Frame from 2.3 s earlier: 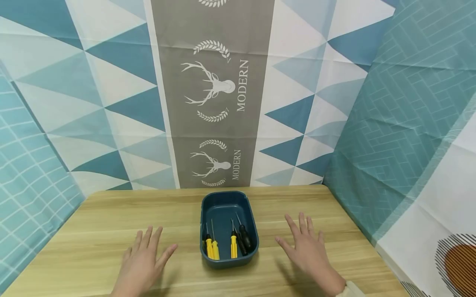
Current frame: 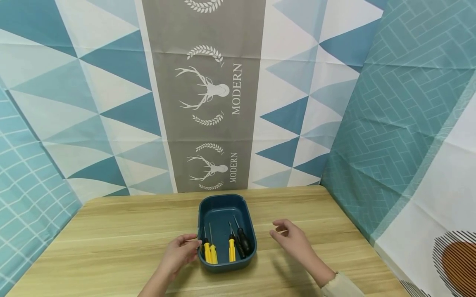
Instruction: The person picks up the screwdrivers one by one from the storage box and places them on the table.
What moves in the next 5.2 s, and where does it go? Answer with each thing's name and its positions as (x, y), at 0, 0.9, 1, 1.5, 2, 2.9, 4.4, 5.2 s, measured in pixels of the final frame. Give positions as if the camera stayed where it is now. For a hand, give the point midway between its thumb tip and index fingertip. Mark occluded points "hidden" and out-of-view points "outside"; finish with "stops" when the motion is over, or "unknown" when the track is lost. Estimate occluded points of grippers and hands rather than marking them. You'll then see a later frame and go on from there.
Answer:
right hand: (267, 230) (250, 229) (249, 228) (245, 228) (237, 229) (227, 233) (212, 243) (209, 246)

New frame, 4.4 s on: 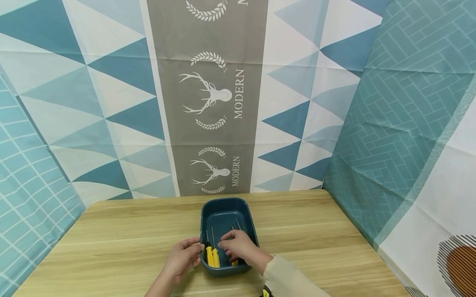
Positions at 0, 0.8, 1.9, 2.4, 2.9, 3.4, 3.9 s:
right hand: (214, 246) (211, 250) (208, 255) (209, 259) (210, 261) (211, 265) (210, 258)

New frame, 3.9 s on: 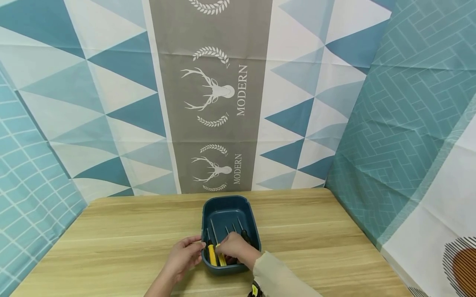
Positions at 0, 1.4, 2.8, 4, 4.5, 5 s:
all-yellow-handled screwdriver: (219, 247) (225, 241) (236, 232) (248, 226) (255, 225) (261, 226)
right hand: (212, 256) (219, 247) (231, 237) (244, 230) (250, 229) (256, 230)

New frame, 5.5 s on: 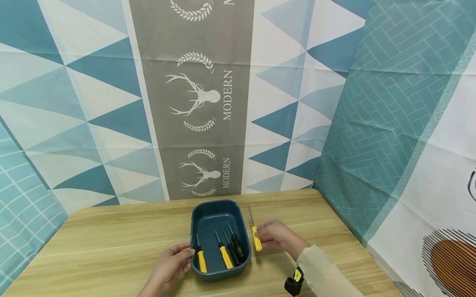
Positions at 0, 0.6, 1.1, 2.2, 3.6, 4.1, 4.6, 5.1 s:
all-yellow-handled screwdriver: (254, 230) (261, 235) (264, 239) (265, 243) stops
right hand: (251, 235) (257, 240) (260, 245) (261, 249) stops

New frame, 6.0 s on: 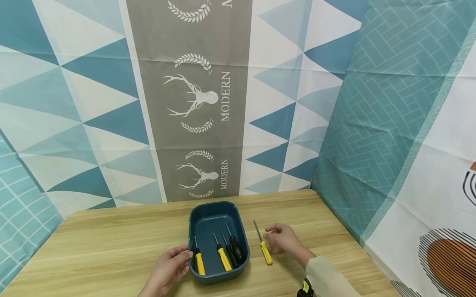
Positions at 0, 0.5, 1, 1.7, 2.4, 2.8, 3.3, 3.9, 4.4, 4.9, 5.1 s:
right hand: (261, 235) (258, 231) (254, 230) (251, 230) (245, 230) (240, 231) (234, 232) (228, 234) (225, 236) (220, 239) (218, 240)

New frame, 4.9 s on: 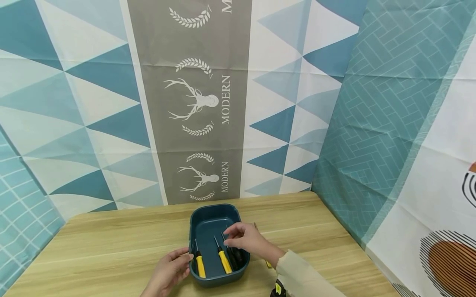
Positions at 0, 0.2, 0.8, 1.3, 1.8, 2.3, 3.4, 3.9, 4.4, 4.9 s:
right hand: (220, 241) (218, 242) (213, 244) (208, 248) (205, 252) (204, 254) (202, 255) (200, 257) (197, 259) (195, 261)

